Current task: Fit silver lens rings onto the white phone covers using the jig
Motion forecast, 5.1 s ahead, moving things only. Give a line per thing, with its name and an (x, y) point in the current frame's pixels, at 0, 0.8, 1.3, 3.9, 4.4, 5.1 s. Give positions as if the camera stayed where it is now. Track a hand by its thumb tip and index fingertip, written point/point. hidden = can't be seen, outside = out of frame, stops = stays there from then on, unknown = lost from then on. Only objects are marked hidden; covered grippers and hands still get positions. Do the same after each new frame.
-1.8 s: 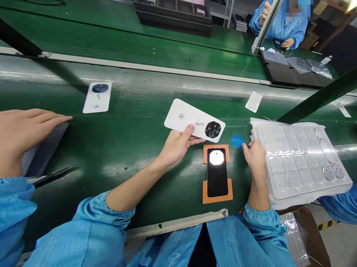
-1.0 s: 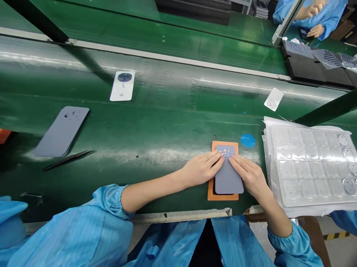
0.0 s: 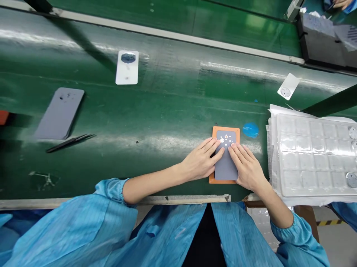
white phone cover with grey inner side: (226, 156) (258, 171) (246, 157) (252, 86) stops
white phone cover with grey inner side: (127, 67) (127, 67) (127, 67) (208, 91) (174, 78) (190, 94)
silver lens ring: hidden hidden hidden (327, 160) (227, 141) (221, 141)
left hand: (213, 162)/(223, 150) (231, 159)/(233, 161) (230, 154)/(230, 159) (194, 114)/(188, 96) (180, 78)/(184, 79) (214, 113)/(213, 112)
right hand: (236, 166)/(228, 149) (241, 159)/(233, 149) (240, 153)/(231, 145) (333, 167)/(336, 163) (229, 149)/(221, 143) (230, 143)/(222, 139)

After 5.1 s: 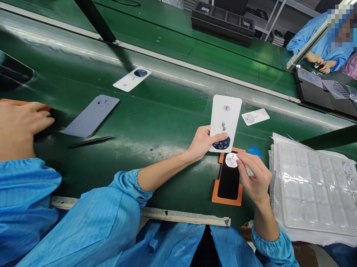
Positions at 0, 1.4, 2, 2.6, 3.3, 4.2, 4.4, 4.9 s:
white phone cover with grey inner side: (225, 123) (240, 155) (243, 158) (243, 161) (245, 163) (239, 174) (236, 173) (233, 170)
left hand: (230, 136)/(227, 134) (234, 162)/(245, 149) (234, 163)/(246, 149) (235, 165)/(247, 150) (235, 166)/(246, 150) (226, 171)/(239, 166) (224, 170)/(236, 166) (222, 168)/(230, 162)
right hand: (241, 162)/(235, 158) (243, 154)/(241, 155) (243, 155)/(241, 153) (244, 156)/(241, 156) (244, 160)/(243, 160) (245, 176)/(238, 164) (243, 175)/(235, 163) (241, 171)/(232, 159)

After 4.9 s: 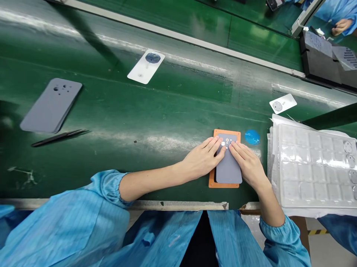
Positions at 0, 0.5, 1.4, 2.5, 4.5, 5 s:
white phone cover with grey inner side: (228, 159) (229, 161) (226, 168) (260, 158) (267, 101) (267, 101)
white phone cover with grey inner side: (146, 66) (146, 66) (146, 66) (146, 66) (187, 76) hidden
round blue protective film: (153, 58) (153, 58) (153, 58) (153, 58) (193, 67) hidden
left hand: (216, 156)/(225, 150) (214, 161)/(223, 149) (228, 149)/(229, 139) (243, 160)/(239, 162) (201, 86)/(175, 69) unknown
right hand: (237, 158)/(227, 147) (234, 159)/(227, 145) (236, 173)/(229, 155) (266, 155)/(252, 150) (267, 208)/(262, 204) (353, 200)/(350, 199)

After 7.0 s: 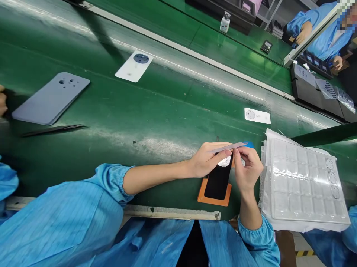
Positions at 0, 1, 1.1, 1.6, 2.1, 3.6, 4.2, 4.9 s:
white phone cover with grey inner side: (228, 148) (231, 148) (223, 131) (223, 170) (223, 174) (223, 188) (256, 165) (252, 141)
silver lens ring: (224, 159) (224, 159) (224, 159) hidden hidden hidden hidden (234, 140)
left hand: (231, 152)/(243, 147) (229, 152)/(236, 146) (224, 137)/(229, 138) (215, 166)/(226, 162) (213, 168)/(220, 162) (209, 189)/(225, 174) (232, 160)/(236, 164) (232, 143)/(230, 142)
right hand: (236, 151)/(235, 152) (242, 151)/(240, 155) (249, 151)/(246, 153) (245, 168)/(244, 162) (234, 174)/(227, 161) (236, 188)/(225, 176) (249, 163)/(243, 154) (246, 164)/(238, 153)

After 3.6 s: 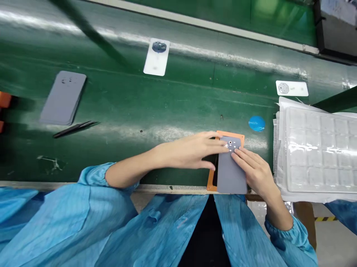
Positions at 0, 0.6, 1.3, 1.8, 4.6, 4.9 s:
white phone cover with grey inner side: (231, 165) (265, 139) (260, 111) (245, 124) (252, 62) (252, 62)
white phone cover with grey inner side: (157, 57) (157, 57) (157, 57) (157, 57) (222, 98) (207, 92)
silver lens ring: hidden hidden (237, 113) (246, 126) (251, 70) (251, 70)
round blue protective film: (159, 47) (159, 47) (159, 47) (159, 47) (226, 112) (218, 110)
left hand: (216, 166)/(231, 152) (235, 135)/(240, 140) (235, 116)/(233, 117) (242, 114)/(243, 136) (220, 110)/(221, 100) (221, 107)/(219, 98)
right hand: (245, 164)/(232, 154) (258, 138)/(250, 128) (254, 138)/(244, 129) (252, 129)/(244, 130) unknown

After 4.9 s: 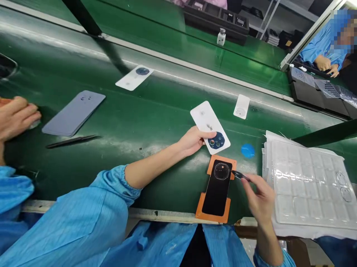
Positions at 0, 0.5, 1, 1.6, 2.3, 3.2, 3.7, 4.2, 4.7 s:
white phone cover with grey inner side: (210, 128) (203, 122) (206, 128) (215, 142) (223, 156) (207, 126) (219, 191) (219, 187) (218, 184)
silver lens ring: (238, 174) (219, 171) (218, 171) (220, 172) (220, 172) (220, 172) hidden hidden hidden
round blue protective film: (216, 140) (214, 136) (221, 143) (231, 147) hidden (248, 150) stops
left hand: (218, 136)/(217, 129) (215, 126)/(216, 124) (223, 139)/(222, 138) (224, 146)/(230, 151) (226, 167)/(236, 150) (210, 130)/(214, 129) (212, 184)/(223, 180) (212, 179)/(217, 175) (209, 186)/(217, 176)
right hand: (245, 184)/(244, 178) (225, 182)/(214, 173) (224, 178)/(216, 173) (232, 154)/(232, 154) (234, 154)/(232, 153) (255, 156)/(255, 160) (232, 187)/(222, 176) (231, 185)/(221, 176) (229, 187)/(221, 171)

